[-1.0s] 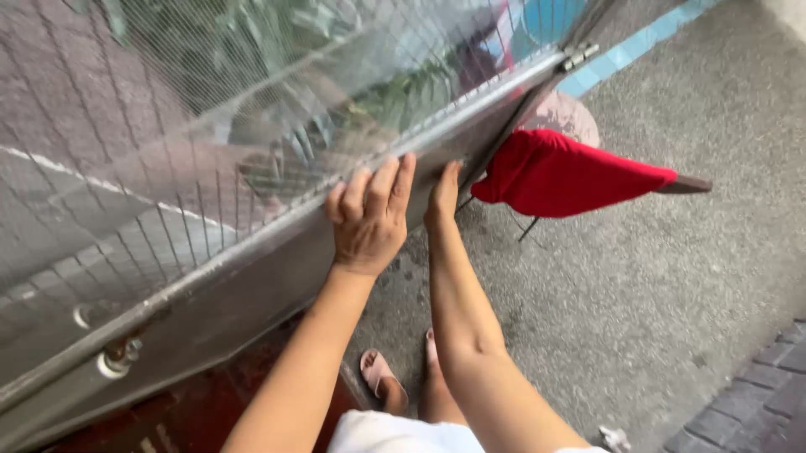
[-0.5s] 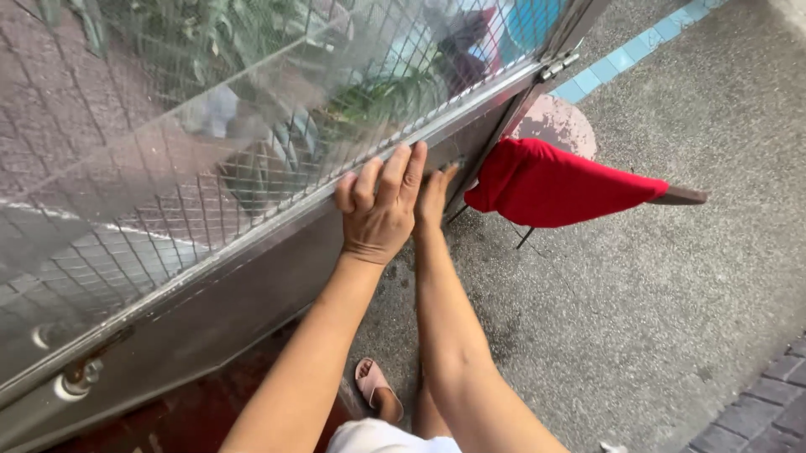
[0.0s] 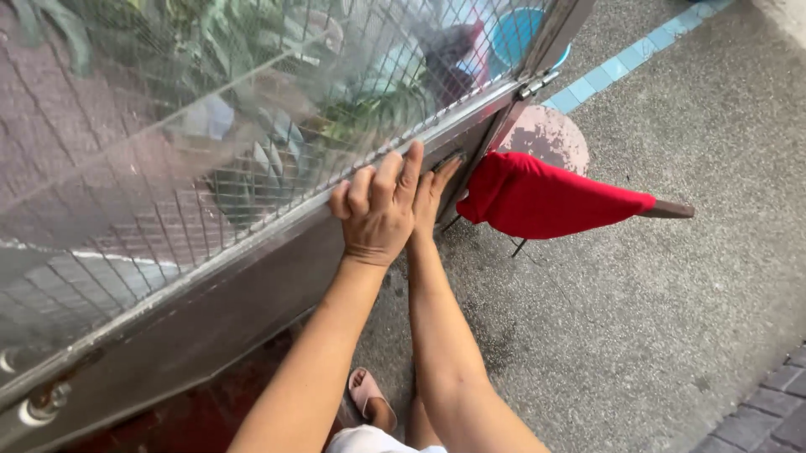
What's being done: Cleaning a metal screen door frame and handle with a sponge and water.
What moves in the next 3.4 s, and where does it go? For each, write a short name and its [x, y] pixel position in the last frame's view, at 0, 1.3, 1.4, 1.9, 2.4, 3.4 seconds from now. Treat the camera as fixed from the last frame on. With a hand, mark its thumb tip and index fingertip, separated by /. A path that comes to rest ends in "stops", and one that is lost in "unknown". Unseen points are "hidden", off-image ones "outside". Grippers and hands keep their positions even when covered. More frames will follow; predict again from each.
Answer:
small green sponge: [451, 162] [461, 158] [456, 172] [445, 170] [392, 182] [268, 245]
left hand: [408, 172]/[412, 142] [384, 167]/[424, 135] [384, 169]/[423, 136] [395, 180]/[407, 148] [263, 251]/[291, 212] [218, 330]/[199, 299]
right hand: [415, 172]/[440, 153] [444, 167]/[467, 153] [446, 171]/[461, 160] [424, 177]/[447, 162] [358, 203]/[389, 175] [244, 281]/[257, 242]

